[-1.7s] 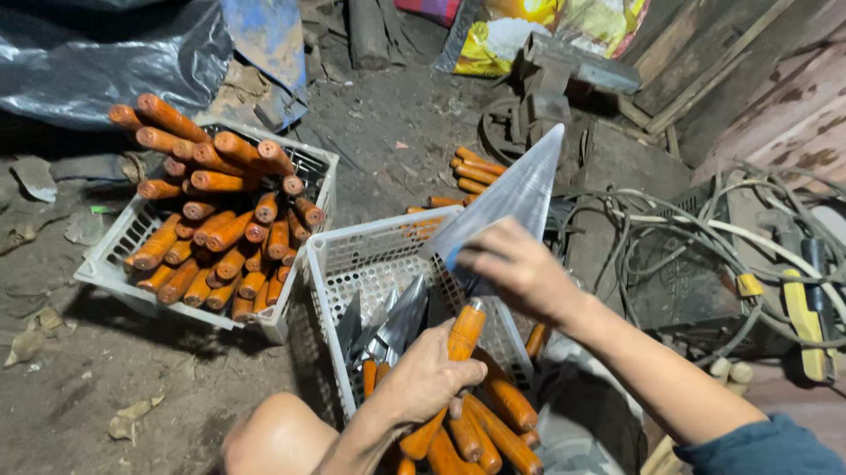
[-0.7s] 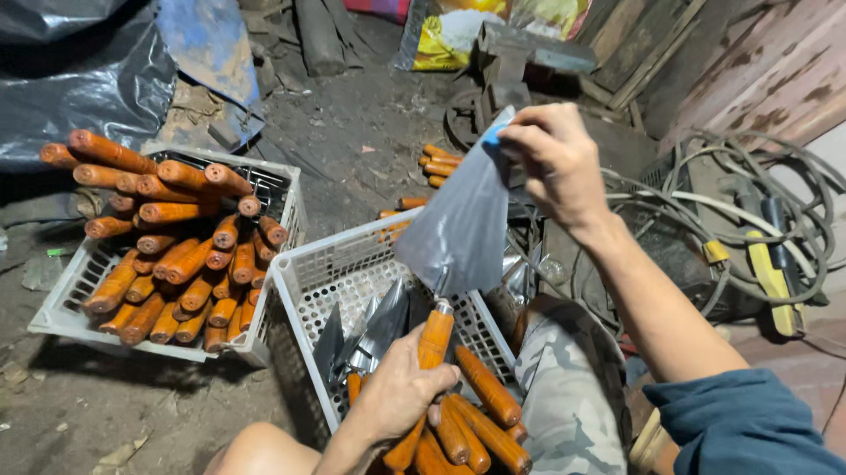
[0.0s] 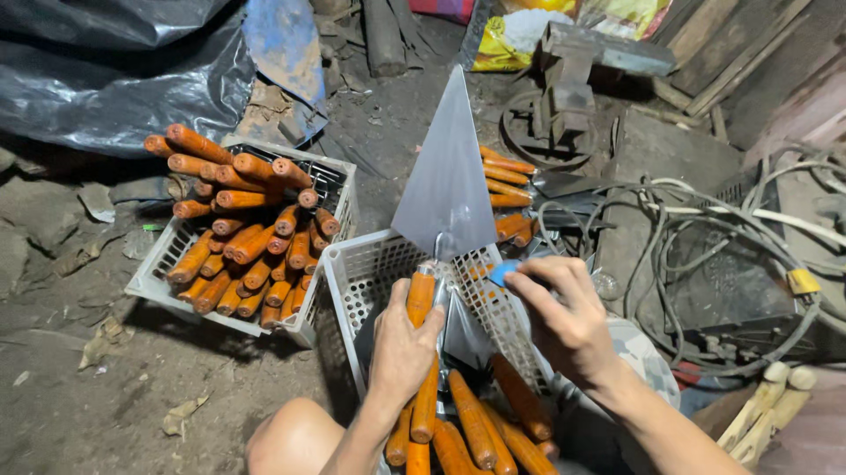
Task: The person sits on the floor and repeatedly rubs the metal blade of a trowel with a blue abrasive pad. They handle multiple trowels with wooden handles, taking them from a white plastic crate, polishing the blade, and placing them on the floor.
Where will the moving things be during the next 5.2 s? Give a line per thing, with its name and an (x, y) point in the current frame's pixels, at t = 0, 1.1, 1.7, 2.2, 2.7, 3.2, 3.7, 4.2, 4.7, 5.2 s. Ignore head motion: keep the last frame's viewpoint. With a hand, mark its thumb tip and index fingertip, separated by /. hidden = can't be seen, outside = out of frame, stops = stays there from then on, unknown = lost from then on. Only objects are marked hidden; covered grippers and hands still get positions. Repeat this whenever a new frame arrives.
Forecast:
pointed steel trowel with orange wooden handle: (439, 240) (441, 248) (439, 243) (495, 279) (472, 270) (479, 273) (480, 265) (479, 275) (493, 282) (486, 279)
small blue abrasive pad: (504, 273) hidden (542, 240) (486, 163) (504, 209) (480, 230) (448, 254) (523, 199) (548, 205) (543, 172)
left hand: (436, 308)/(423, 294) (458, 319)/(451, 330) (460, 317)/(449, 310) (481, 361)/(468, 321) (477, 351)/(470, 337) (479, 355)/(476, 333) (473, 357)/(471, 337) (472, 359)/(467, 347) (473, 363)/(470, 351) (478, 364)/(469, 357)
right hand: (523, 297)/(512, 275) (471, 270)/(456, 253) (550, 242)/(558, 228) (507, 200)/(500, 168) (509, 226)/(514, 209) (511, 244)/(492, 224) (476, 283)/(461, 253) (538, 212)/(535, 193) (572, 218)/(566, 197) (556, 192)/(557, 174)

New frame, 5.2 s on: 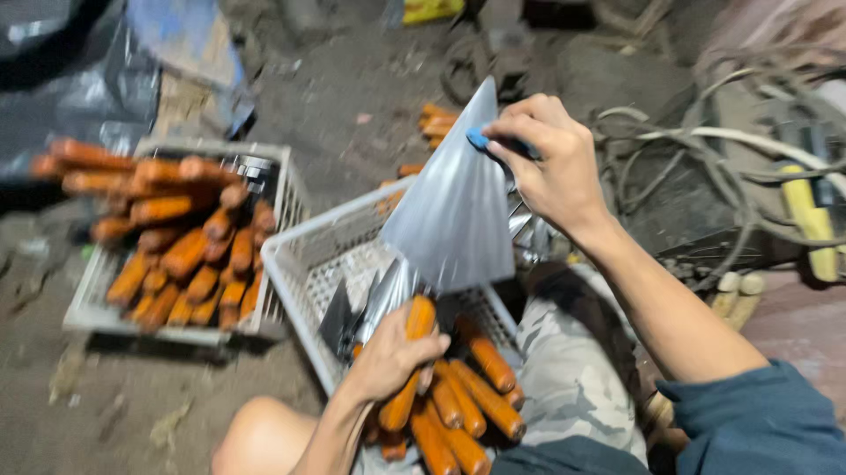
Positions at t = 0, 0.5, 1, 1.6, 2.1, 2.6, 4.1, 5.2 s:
pointed steel trowel with orange wooden handle: (435, 261) (416, 256) (400, 281) (391, 314) (437, 294) stops
small blue abrasive pad: (478, 137) (453, 243) (515, 123) (503, 196) (614, 184) (650, 281) (670, 328) (601, 221)
pointed steel trowel with orange wooden handle: hidden hidden hidden (528, 272) (528, 272) (528, 272) (590, 142) (513, 148)
left hand: (445, 346)/(437, 338) (443, 326)/(435, 303) (395, 364)/(379, 316) (397, 325)/(383, 299) (430, 328)/(399, 334) (489, 288)/(484, 290) (537, 197)/(546, 164) (510, 211)/(497, 211)
right hand: (496, 157)/(493, 138) (461, 257)/(457, 238) (533, 138)/(530, 122) (510, 200)/(513, 186) (621, 190)/(632, 177) (658, 292)/(658, 281) (677, 336)/(681, 326) (610, 225)/(614, 215)

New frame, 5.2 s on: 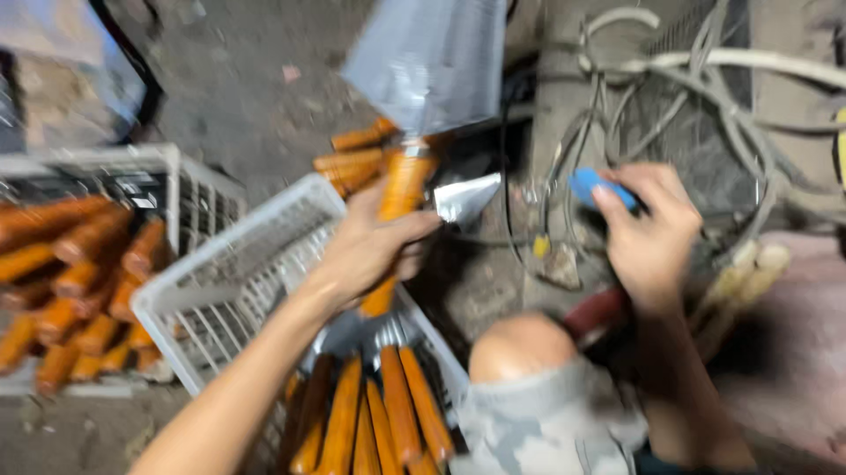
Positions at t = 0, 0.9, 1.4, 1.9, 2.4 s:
small blue abrasive pad: (591, 186) (563, 178) (555, 175) (571, 153) (257, 365)
pointed steel trowel with orange wooden handle: (416, 112) (214, 295) (264, 292) (312, 307) (264, 353)
left hand: (431, 216)/(418, 210) (273, 406)/(255, 387) (307, 399)/(288, 356) (345, 411)/(352, 372) outside/(320, 434)
right hand: (605, 191)/(611, 176) (551, 186)/(540, 180) (551, 177)/(550, 166) (590, 159)/(586, 118) (306, 367)/(249, 365)

